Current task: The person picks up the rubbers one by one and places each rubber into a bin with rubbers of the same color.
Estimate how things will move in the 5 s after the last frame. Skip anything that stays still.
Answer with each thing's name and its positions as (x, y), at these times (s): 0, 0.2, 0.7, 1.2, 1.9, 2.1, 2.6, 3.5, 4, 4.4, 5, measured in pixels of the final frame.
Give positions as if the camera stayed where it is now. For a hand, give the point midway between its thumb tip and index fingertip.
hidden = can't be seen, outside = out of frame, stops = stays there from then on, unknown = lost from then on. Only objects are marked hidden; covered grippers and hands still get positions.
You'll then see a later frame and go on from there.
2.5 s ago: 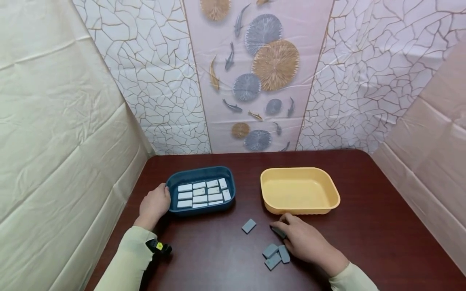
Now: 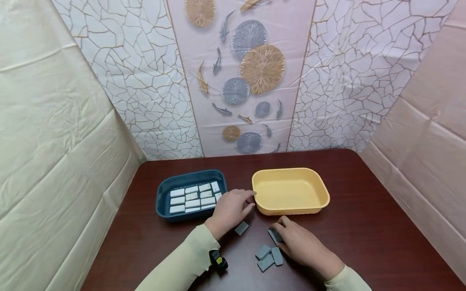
yellow plastic bin: (291, 192) (291, 192) (291, 191) (288, 192) (280, 197) (278, 199) (275, 202) stops
grey rubber eraser: (275, 236) (274, 237) (275, 237) (275, 236) (273, 237) (274, 236) (275, 229) (252, 195) (247, 195) stops
left hand: (259, 198) (264, 200) (265, 202) (263, 205) (255, 214) (253, 216) (249, 218) stops
right hand: (278, 234) (279, 235) (280, 234) (277, 234) (275, 236) (275, 236) (277, 227) (255, 195) (252, 197) (251, 200) (250, 201)

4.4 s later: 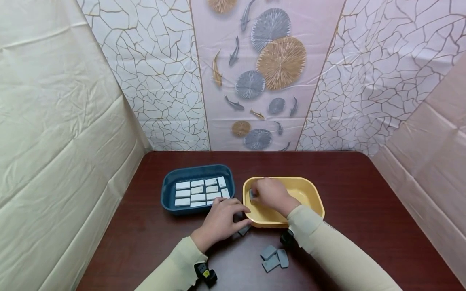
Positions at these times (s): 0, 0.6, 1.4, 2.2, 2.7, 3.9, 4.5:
grey rubber eraser: (244, 231) (244, 231) (244, 231) hidden hidden (261, 213) (258, 200)
right hand: (258, 199) (257, 199) (262, 203) (248, 233) (247, 238) (266, 219) (263, 203)

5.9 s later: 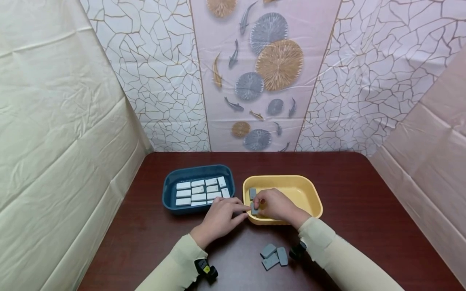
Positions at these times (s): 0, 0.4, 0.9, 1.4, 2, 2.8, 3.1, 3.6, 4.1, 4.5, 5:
right hand: (262, 211) (261, 211) (261, 211) (261, 210) (266, 208) (274, 231) (277, 242) (282, 255) (285, 257) (285, 258) (287, 253)

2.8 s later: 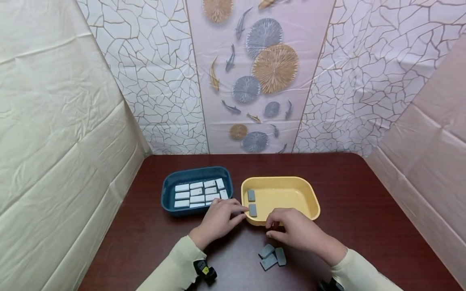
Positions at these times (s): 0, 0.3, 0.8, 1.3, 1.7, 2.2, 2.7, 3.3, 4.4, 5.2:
grey rubber eraser: (280, 256) (280, 256) (280, 256) (281, 256) (281, 256) (282, 254) (286, 232) (282, 211) (269, 196) (261, 195)
right hand: (272, 231) (275, 243) (281, 255) (284, 257) (284, 258) (285, 253) (288, 233) (286, 213) (273, 197) (266, 196)

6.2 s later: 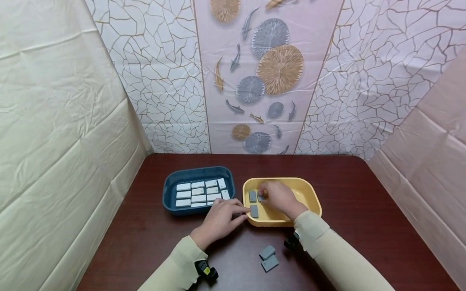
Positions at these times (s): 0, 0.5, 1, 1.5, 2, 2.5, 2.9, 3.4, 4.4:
right hand: (265, 198) (264, 198) (265, 198) (266, 199) (267, 210) (269, 231) (272, 247) (269, 252) (271, 245)

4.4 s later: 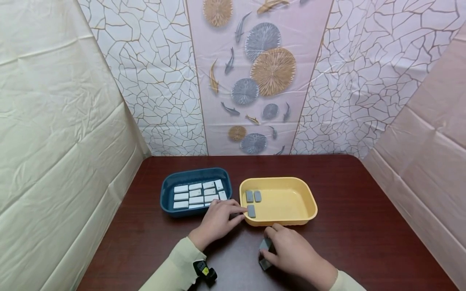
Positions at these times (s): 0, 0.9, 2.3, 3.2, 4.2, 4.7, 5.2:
grey rubber eraser: (265, 246) (274, 216) (264, 209) (260, 210) stops
right hand: (268, 244) (278, 216) (267, 209) (263, 209) (272, 227) (269, 254) (267, 261)

